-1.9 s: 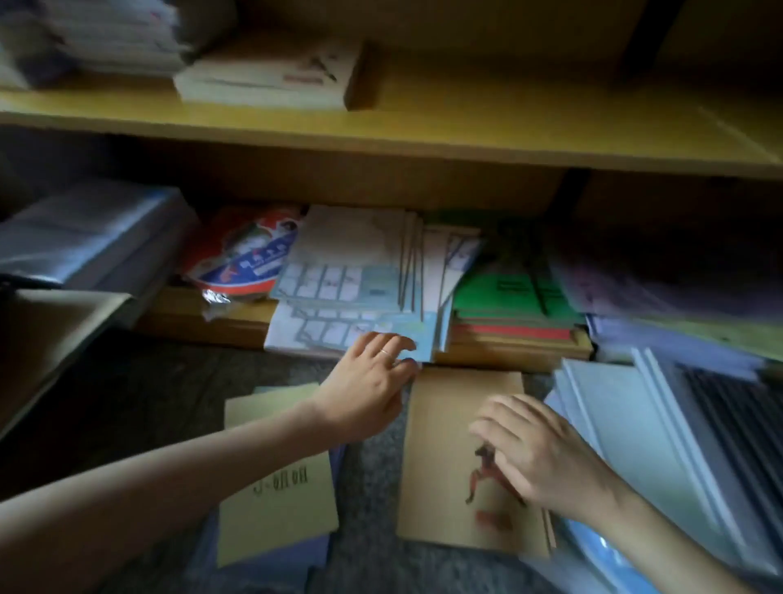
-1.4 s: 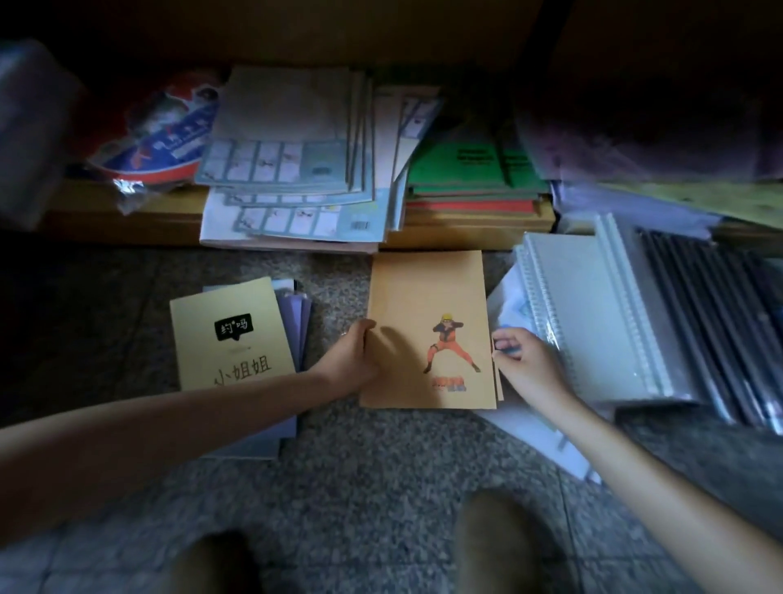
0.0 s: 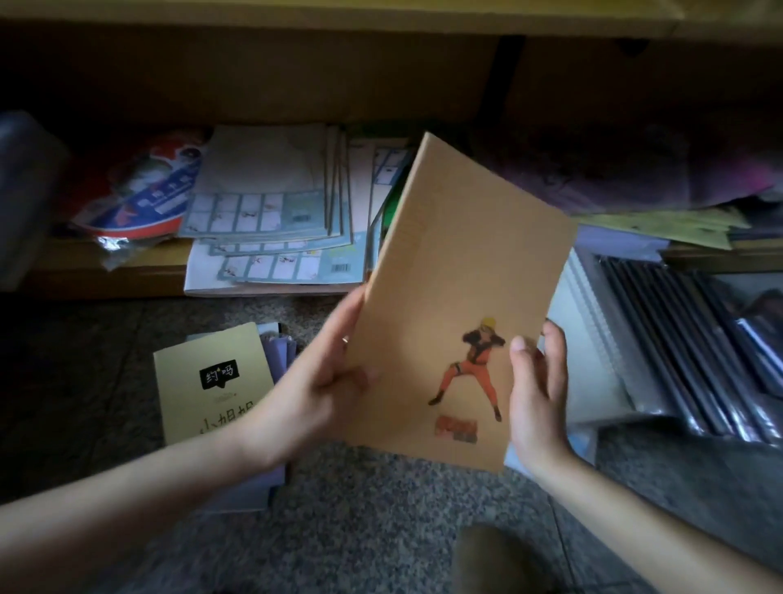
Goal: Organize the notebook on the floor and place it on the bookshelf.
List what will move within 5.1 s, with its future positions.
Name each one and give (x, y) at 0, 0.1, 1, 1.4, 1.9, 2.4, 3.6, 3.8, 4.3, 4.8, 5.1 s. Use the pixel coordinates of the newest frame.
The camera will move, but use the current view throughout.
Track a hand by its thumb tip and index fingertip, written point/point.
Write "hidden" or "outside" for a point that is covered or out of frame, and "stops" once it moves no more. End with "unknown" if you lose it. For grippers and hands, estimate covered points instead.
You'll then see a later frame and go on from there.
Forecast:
brown Naruto notebook: (450, 312) (413, 248) outside outside outside outside stops
brown Naruto notebook: hidden (337, 269) (337, 269) (337, 269) (337, 269) (337, 269) (395, 358) (376, 375) (331, 449) (303, 446) (306, 443)
brown Naruto notebook: hidden hidden hidden hidden hidden hidden (450, 339) (450, 339) (419, 358) (415, 357) (464, 342)
left hand: (379, 365)/(391, 281) (342, 311)/(343, 215) outside outside outside (245, 169)/(262, 182) (384, 388)/(357, 363) (376, 398)/(350, 395) (309, 456)/(307, 387) (278, 457)/(275, 385) (269, 438)/(279, 391)
right hand: (512, 330)/(525, 311) (476, 290)/(487, 268) outside outside outside (256, 37)/(236, 57) (428, 386)/(422, 359) (413, 421)/(401, 375) (453, 384)/(482, 371) (464, 371)/(463, 369) (524, 353)/(533, 357)

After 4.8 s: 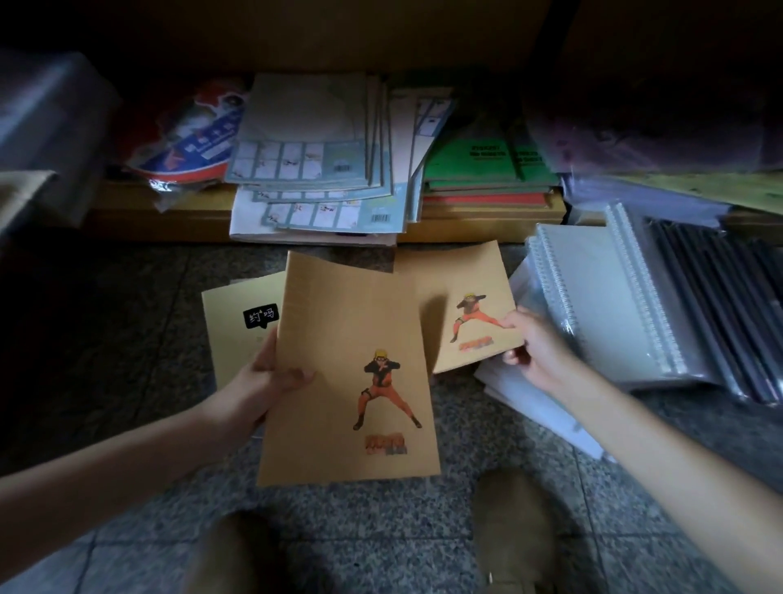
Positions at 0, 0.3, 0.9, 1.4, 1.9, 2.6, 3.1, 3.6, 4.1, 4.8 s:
brown Naruto notebook: (350, 374) (350, 375) (387, 445) (355, 267) outside outside outside outside outside hidden
brown Naruto notebook: (455, 304) (508, 290) (424, 343) (406, 350) (374, 174) outside outside outside outside outside
left hand: (324, 385)/(321, 322) (313, 371)/(322, 330) (353, 324)/(376, 309) (390, 356)/(381, 298) (332, 193)/(317, 107) outside outside outside outside (400, 192)/(429, 197)
right hand: (500, 325)/(500, 322) (566, 307)/(577, 310) (478, 404)/(451, 383) (458, 411)/(448, 375) (437, 292)/(421, 255) outside outside outside outside (468, 158)/(442, 170)

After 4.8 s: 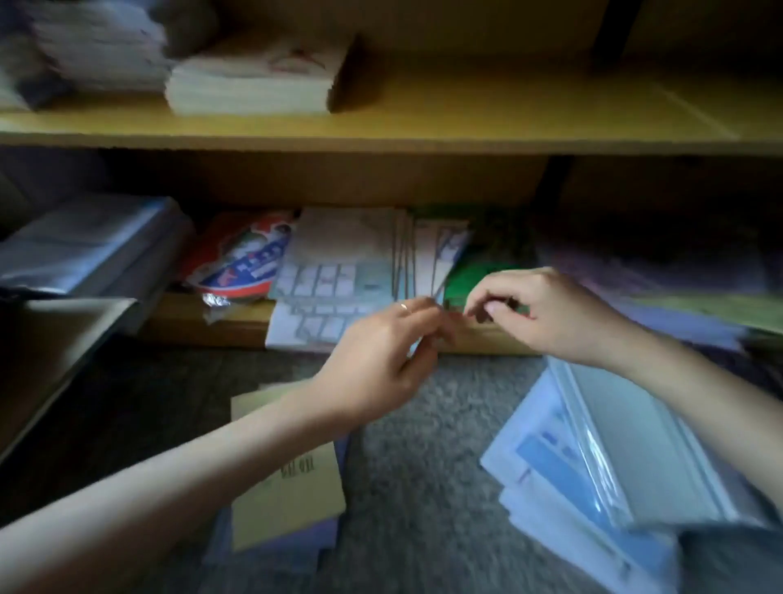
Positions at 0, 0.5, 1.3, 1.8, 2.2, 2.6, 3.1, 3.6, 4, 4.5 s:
blue and white seaside notebook: (557, 459) (557, 459) (557, 459) (570, 445) (574, 450) (585, 466) (580, 446) (570, 417) (481, 460) (456, 488)
white notebook with bamboo and blue sky cover: (544, 505) (544, 505) (544, 505) (544, 501) (543, 501) (567, 536) (548, 503) (519, 477) (410, 546) outside
white notebook with dark green bamboo cover: hidden hidden (579, 533) (568, 546) (555, 534) (568, 560) (550, 527) (521, 506) (419, 579) outside
white notebook with purple stripe and lettering: hidden hidden (685, 578) outside hidden hidden hidden hidden hidden hidden
plastic-wrapped white spiral notebooks: (642, 447) (642, 447) (642, 447) (640, 411) (640, 411) (642, 424) (642, 424) (636, 429) (607, 441) (607, 441)
left hand: (428, 340)/(454, 343) (486, 529)/(505, 532) (525, 442)/(542, 449) (549, 450)/(530, 437) (573, 449)/(556, 455) (594, 467)/(553, 461) (557, 437)/(566, 439) (560, 447)/(552, 443) (427, 479)/(423, 476) (413, 536)/(401, 444)
right hand: (487, 307)/(464, 316) (529, 532)/(513, 548) (599, 440)/(660, 388) (578, 467)/(621, 403) (605, 519)/(625, 484) (641, 553)/(651, 573) (605, 512)/(620, 549) (552, 481)/(549, 458) (527, 494)/(518, 429) (490, 523)/(524, 489)

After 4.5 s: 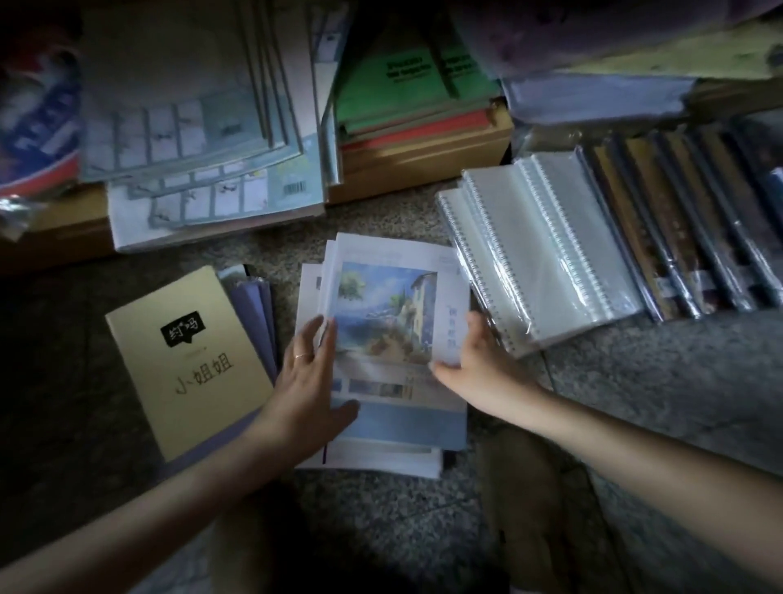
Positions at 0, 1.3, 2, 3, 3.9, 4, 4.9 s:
blue and white seaside notebook: (391, 340) hidden outside outside outside stops
white notebook with bamboo and blue sky cover: (373, 458) (373, 458) (373, 458) (373, 458) (373, 458) (373, 458) (381, 363)
right hand: (431, 360)/(461, 319) outside outside outside (429, 200)/(408, 182) (443, 259)/(431, 238) (413, 355)/(423, 321)

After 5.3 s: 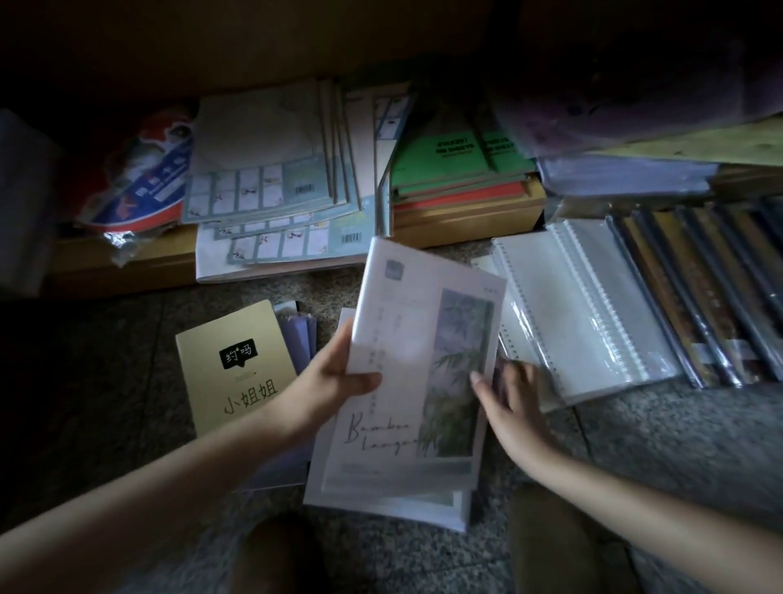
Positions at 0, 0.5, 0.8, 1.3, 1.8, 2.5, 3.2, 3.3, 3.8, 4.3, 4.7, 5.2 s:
white notebook with bamboo and blue sky cover: (416, 374) (349, 130) outside outside outside outside outside stops
white notebook with dark green bamboo cover: (391, 505) (391, 505) (391, 505) (391, 505) (391, 505) (391, 505) (391, 505) (391, 505) (392, 413) (396, 408) (399, 405) (295, 86)
left hand: (381, 382)/(388, 318) (264, 189)/(256, 104) (268, 113)/outside outside outside outside outside (365, 128)/(366, 131) (370, 395)/(349, 355) (362, 400)/(349, 357) (368, 415)/(345, 330) (223, 209)/(141, 39)
right hand: (461, 377)/(481, 374) (442, 292)/(435, 260) (476, 167)/(465, 155) outside outside outside (412, 19)/(388, 16) (423, 168)/(399, 148) (473, 399)/(466, 378) (459, 407)/(475, 372) (464, 404)/(454, 388) (416, 293)/(426, 218)

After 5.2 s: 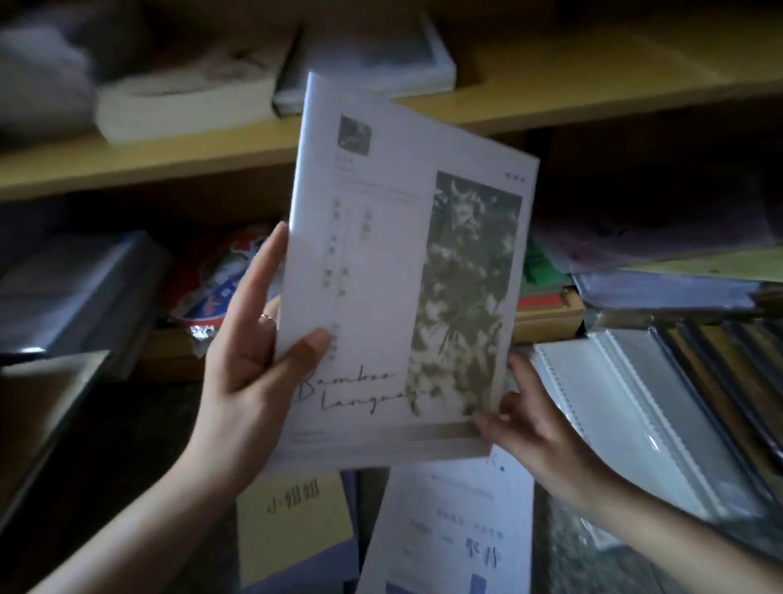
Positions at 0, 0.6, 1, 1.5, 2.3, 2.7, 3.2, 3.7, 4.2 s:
white notebook with dark green bamboo cover: (401, 279) outside (364, 27) (356, 23) (355, 27) (354, 29) (356, 31) (353, 49) (353, 49)
left hand: (322, 338)/(288, 229) (295, 107)/(314, 79) (309, 97)/(312, 73) (287, 78)/(289, 56) (300, 80)/(285, 57) (307, 91)/(292, 65) (297, 88)/(283, 62) (403, 313)/(411, 309) (418, 555)/(409, 498)
right hand: (468, 405)/(475, 336) (523, 56)/(522, 14) (426, 47)/(425, 47) (399, 63)/(423, 22) (413, 70)/(403, 34) (408, 75)/(417, 28) (413, 64)/(423, 26) (484, 300)/(467, 311) (520, 560)/(527, 529)

